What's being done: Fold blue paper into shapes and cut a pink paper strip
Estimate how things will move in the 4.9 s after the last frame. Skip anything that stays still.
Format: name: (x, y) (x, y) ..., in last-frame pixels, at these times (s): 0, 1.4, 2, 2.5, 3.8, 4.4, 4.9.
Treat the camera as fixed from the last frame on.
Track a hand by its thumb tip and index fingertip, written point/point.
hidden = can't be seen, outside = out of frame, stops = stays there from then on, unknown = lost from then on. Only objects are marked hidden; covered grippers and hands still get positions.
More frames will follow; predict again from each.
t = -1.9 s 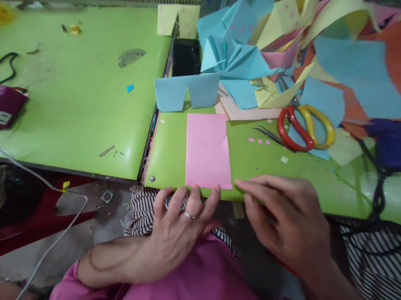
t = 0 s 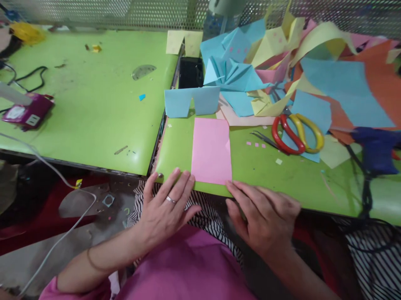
pink paper sheet: (212, 151) (204, 157) (198, 159) (203, 160) (194, 169) (194, 176) (198, 187)
scissors with red and yellow handles: (291, 122) (291, 122) (321, 131) (338, 208) hidden (278, 229) hidden
left hand: (199, 202)/(196, 178) (197, 193)/(203, 179) (182, 187)/(199, 180) (202, 190)/(198, 193) (221, 135)/(210, 145) (221, 150)/(219, 152) (231, 163)/(218, 164)
right hand: (226, 194)/(226, 182) outside (325, 125)/(320, 133) (304, 240)/(293, 207) unknown

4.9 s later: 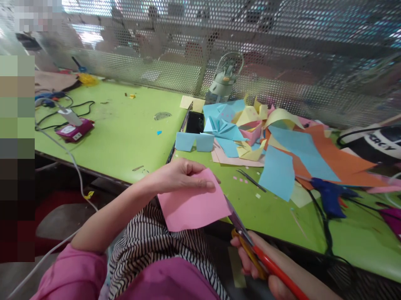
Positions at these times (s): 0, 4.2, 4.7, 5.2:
pink paper sheet: (194, 204) (206, 189) (201, 188) (199, 186)
left hand: (217, 186)/(210, 188) (234, 206)/(245, 203) (234, 202)/(237, 205) (229, 197)/(232, 196)

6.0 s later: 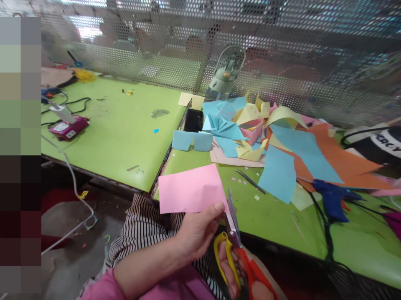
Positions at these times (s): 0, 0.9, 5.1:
pink paper sheet: (192, 191) (200, 189) (205, 249)
scissors with red and yellow handles: (237, 247) (240, 255) hidden
left hand: (222, 201)/(219, 191) (225, 198)/(222, 193) (213, 238)/(217, 233)
right hand: (222, 230)/(213, 252) (216, 234)/(205, 253) unknown

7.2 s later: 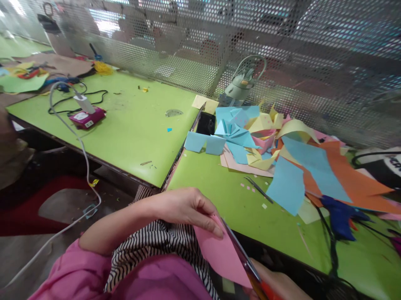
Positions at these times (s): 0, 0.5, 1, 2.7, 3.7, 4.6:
pink paper sheet: (221, 252) (210, 254) (203, 187) hidden (263, 159) (263, 159)
scissors with red and yellow handles: hidden hidden (265, 216) (270, 214) (287, 217) (263, 204)
narrow pink paper strip: hidden hidden (234, 162) hidden (252, 195) (226, 197)
left hand: (226, 237)/(224, 237) (229, 245)/(226, 241) (222, 160)/(224, 163) unknown

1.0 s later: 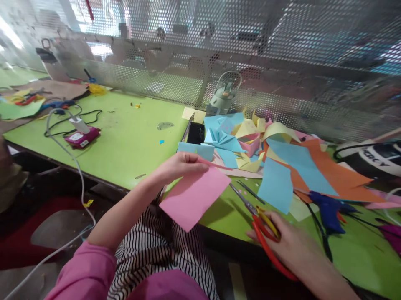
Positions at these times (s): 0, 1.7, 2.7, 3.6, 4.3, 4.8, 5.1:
pink paper sheet: (195, 194) hidden (249, 162) stops
scissors with red and yellow handles: (257, 217) (262, 215) (272, 216) (248, 205) (237, 206) (248, 198) (241, 195)
narrow pink paper strip: (219, 167) hidden (237, 198) (216, 201) (210, 198) (216, 217) (216, 226)
right hand: (247, 229)/(257, 222) (262, 225)/(266, 217) (255, 222)/(252, 214) (217, 208)/(228, 210) (210, 207)/(218, 212) (221, 213)/(228, 209) (219, 212)/(227, 208)

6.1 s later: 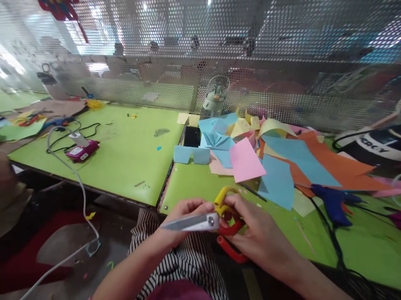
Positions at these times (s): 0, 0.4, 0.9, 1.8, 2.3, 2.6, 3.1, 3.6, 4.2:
scissors with red and yellow handles: (217, 223) (225, 226) (232, 224) (244, 221) (243, 221) (243, 221) (238, 220) stops
narrow pink paper strip: (208, 205) (206, 195) (202, 185) (205, 186) (202, 185) (202, 185) (201, 186) (199, 183) (197, 183)
left hand: (216, 206)/(212, 219) (214, 200)/(213, 206) (212, 190)/(213, 198) (215, 195)/(215, 200) (213, 196)/(209, 199) (212, 198)/(208, 200) (209, 195)/(205, 200) (208, 193)/(206, 199) (206, 192)/(205, 200)
right hand: (219, 216)/(220, 210) (220, 231)/(224, 217) unknown

